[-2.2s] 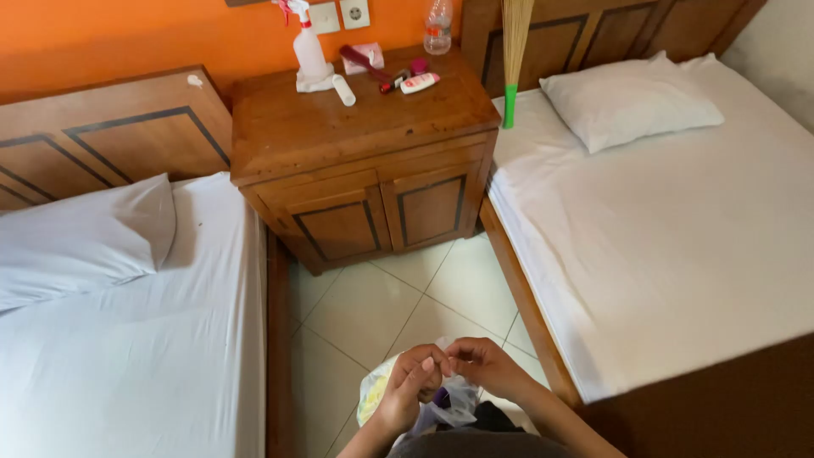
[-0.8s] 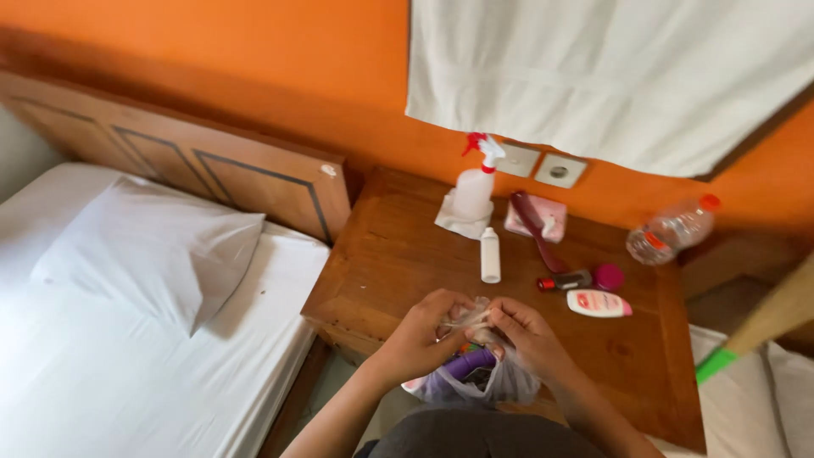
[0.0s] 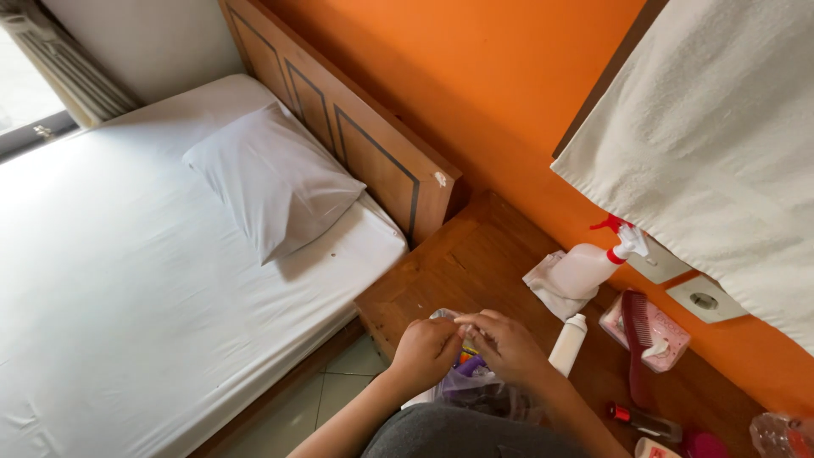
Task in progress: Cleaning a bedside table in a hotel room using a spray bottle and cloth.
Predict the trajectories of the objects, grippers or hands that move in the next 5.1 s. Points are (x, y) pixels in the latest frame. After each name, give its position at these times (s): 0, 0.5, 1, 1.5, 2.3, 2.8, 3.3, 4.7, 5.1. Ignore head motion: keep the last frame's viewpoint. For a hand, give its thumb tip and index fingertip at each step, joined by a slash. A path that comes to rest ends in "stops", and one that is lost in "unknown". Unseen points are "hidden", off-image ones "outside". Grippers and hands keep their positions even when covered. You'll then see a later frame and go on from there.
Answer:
clear plastic bag of items: (468, 379) (472, 334) (513, 331) (510, 337) (518, 344) (535, 324) (532, 312) (523, 323) (519, 324)
left hand: (462, 333)/(453, 346) (492, 295)/(477, 308) (532, 293)/(519, 310) (500, 278)/(501, 262) (544, 317)/(550, 322) (540, 304)/(536, 313) (536, 310)/(527, 313) (528, 302)/(515, 315) (529, 312)/(525, 311)
right hand: (466, 334)/(459, 319) (483, 323)/(479, 315) (544, 302)/(540, 306) (579, 352)/(582, 358) (557, 322)/(565, 334) (557, 310)/(562, 293) (542, 311)/(539, 293) (539, 322)/(542, 316) (556, 346)/(558, 343)

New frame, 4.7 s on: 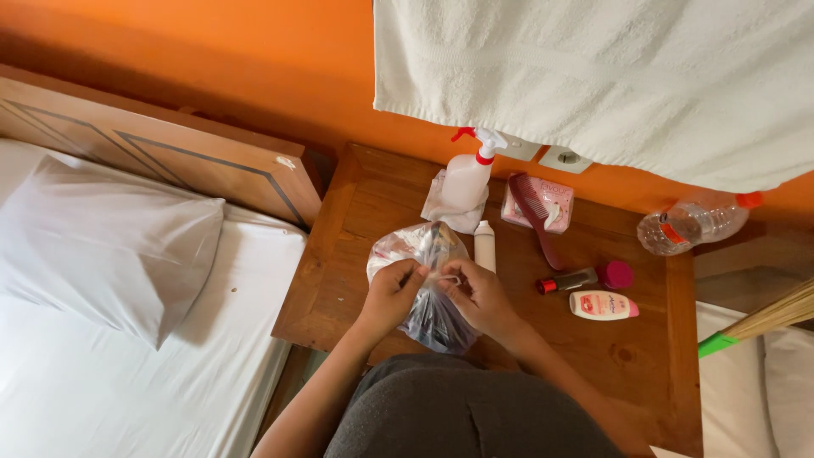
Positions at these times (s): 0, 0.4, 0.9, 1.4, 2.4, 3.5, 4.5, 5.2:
clear plastic bag of items: (430, 290) (430, 287) (415, 277) (371, 233) (384, 165) stops
small white bottle: (485, 247) (485, 247) (485, 247) (485, 247) (485, 247) (456, 300) (517, 338) (562, 324)
left hand: (425, 269)/(420, 285) (429, 280)/(426, 278) (357, 261)/(352, 253) (358, 253)/(353, 241) (359, 254)/(373, 253) (453, 318)/(459, 302) (499, 341)/(487, 320) (534, 327)/(525, 292)
right hand: (441, 284)/(444, 275) (472, 287)/(474, 280) (420, 311)/(445, 266) (384, 241)/(386, 216) (500, 294)/(519, 280) (432, 325)/(450, 294) (616, 303)/(645, 279) (626, 328)/(636, 310)

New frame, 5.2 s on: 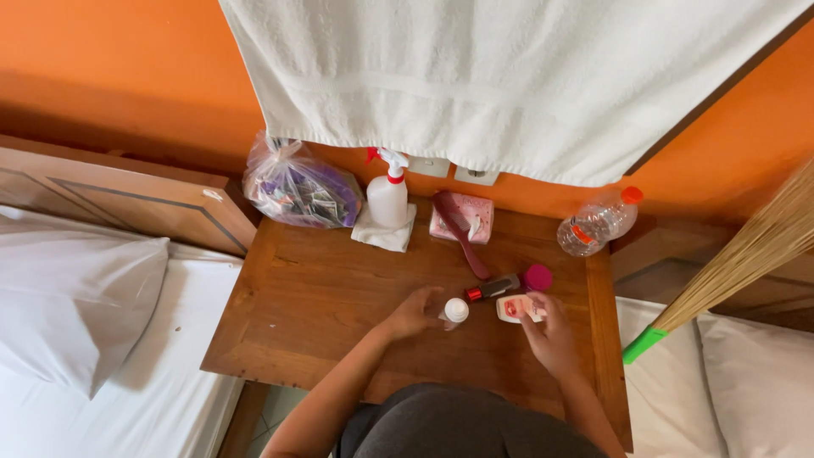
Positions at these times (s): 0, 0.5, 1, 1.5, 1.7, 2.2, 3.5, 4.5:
white spray bottle with red trigger: (388, 197) (394, 182) (405, 219) (376, 263) (320, 339) (308, 361) (160, 373) (178, 323)
white cleaning cloth: (382, 233) (382, 233) (382, 233) (382, 233) (382, 233) (382, 233) (397, 203) (343, 247)
small white bottle: (454, 312) (443, 291) stops
left hand: (446, 321)/(439, 290) (408, 178)/(359, 152) (419, 225)/(395, 196) (347, 238)/(329, 222) (298, 286)/(297, 269) (283, 314)/(290, 299) (182, 334)/(194, 324) (188, 309)/(195, 288)
right hand: (522, 312)/(531, 294) (523, 349)/(532, 338) (503, 328)/(505, 318) (492, 299)/(491, 294) (507, 298)/(504, 295) (470, 287)/(466, 284) (362, 224)/(376, 204) (330, 265)/(343, 247)

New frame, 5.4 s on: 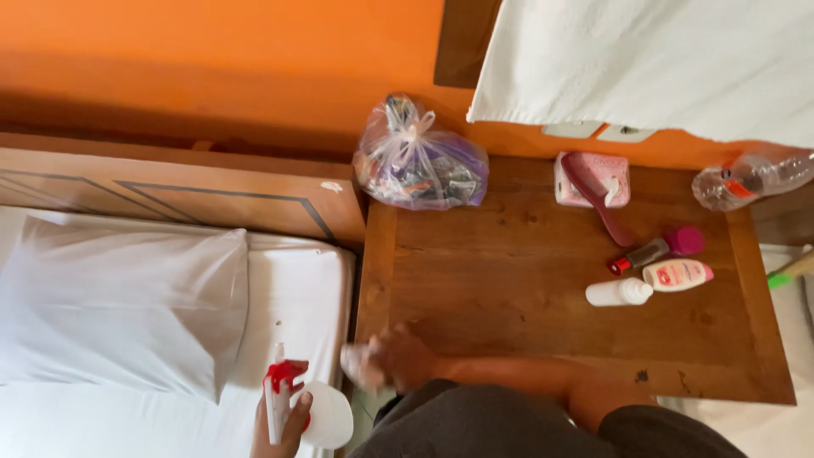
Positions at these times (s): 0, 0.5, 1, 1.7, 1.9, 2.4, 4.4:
white spray bottle with red trigger: (309, 410) hidden hidden (398, 375) (436, 426) (463, 445) hidden
white cleaning cloth: (361, 364) (346, 228) (526, 216) (708, 386) (641, 368) (651, 405) (386, 322)
right hand: (370, 358)/(357, 342) (355, 249)/(351, 225) (513, 240)/(518, 220) (665, 384)/(690, 381) (600, 375)/(625, 366) (615, 397)/(629, 380) (403, 334)/(380, 309)

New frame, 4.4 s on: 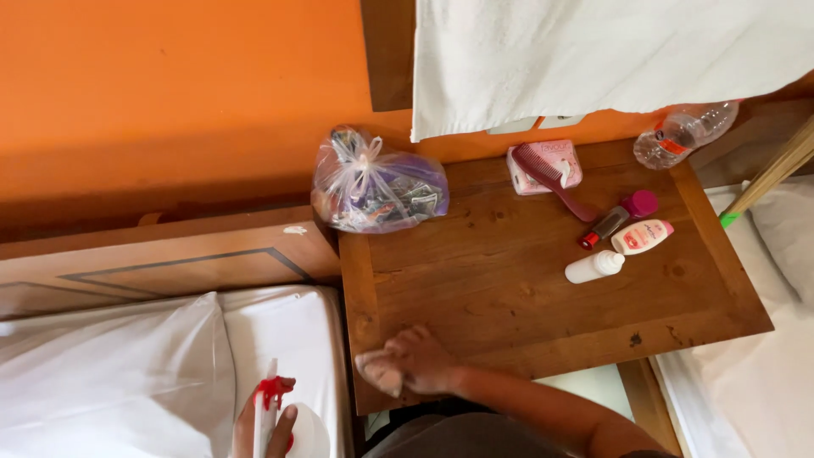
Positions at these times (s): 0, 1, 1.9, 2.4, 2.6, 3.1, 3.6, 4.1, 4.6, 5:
white spray bottle with red trigger: hidden outside (298, 423) (336, 403) (351, 428) outside (432, 457) (527, 335) (576, 279) (547, 287)
white cleaning cloth: (379, 370) (364, 262) (506, 252) (434, 374) (496, 297) (397, 426) (669, 331) (609, 350) (532, 365) (490, 360)
right hand: (401, 374)/(371, 355) (379, 276)/(372, 254) (503, 275)/(503, 255) (441, 387)/(430, 363) (505, 317)/(499, 294) (414, 423)/(396, 408) (655, 347)/(672, 335) (613, 377)/(619, 354) (547, 387)/(550, 361) (502, 376)/(492, 355)

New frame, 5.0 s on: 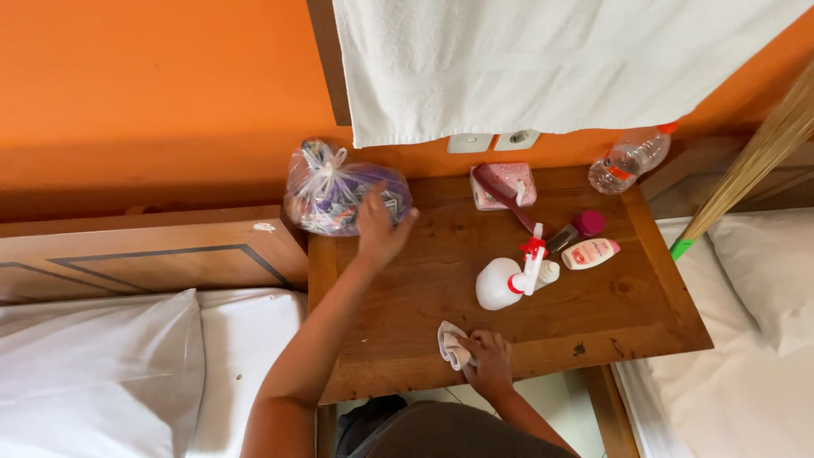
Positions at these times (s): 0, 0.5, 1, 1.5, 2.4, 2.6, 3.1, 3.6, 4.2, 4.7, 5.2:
clear plastic bag of items: (343, 195) (361, 196) (353, 215) (231, 343) (232, 387) (216, 390) (221, 377) (228, 361) (252, 342) (292, 286) (381, 224)
white cleaning cloth: (454, 345) (434, 293) (432, 242) (383, 214) (314, 306) (351, 211) (316, 303) (309, 196) (347, 278) (415, 230) (439, 312)
left hand: (416, 215)/(384, 182) (337, 179)/(345, 157) (303, 209)/(305, 196) (202, 342)/(197, 338) (160, 404)/(181, 387) (161, 430)/(162, 419) unknown
right hand: (464, 361)/(456, 340) (440, 308)/(437, 286) (436, 258)/(438, 237) (387, 234)/(382, 209) (324, 310)/(303, 282) (356, 225)/(346, 210) (331, 308)/(307, 291) (322, 212)/(314, 190) (361, 293)/(348, 266) (418, 252)/(418, 230) (441, 330)/(438, 305)

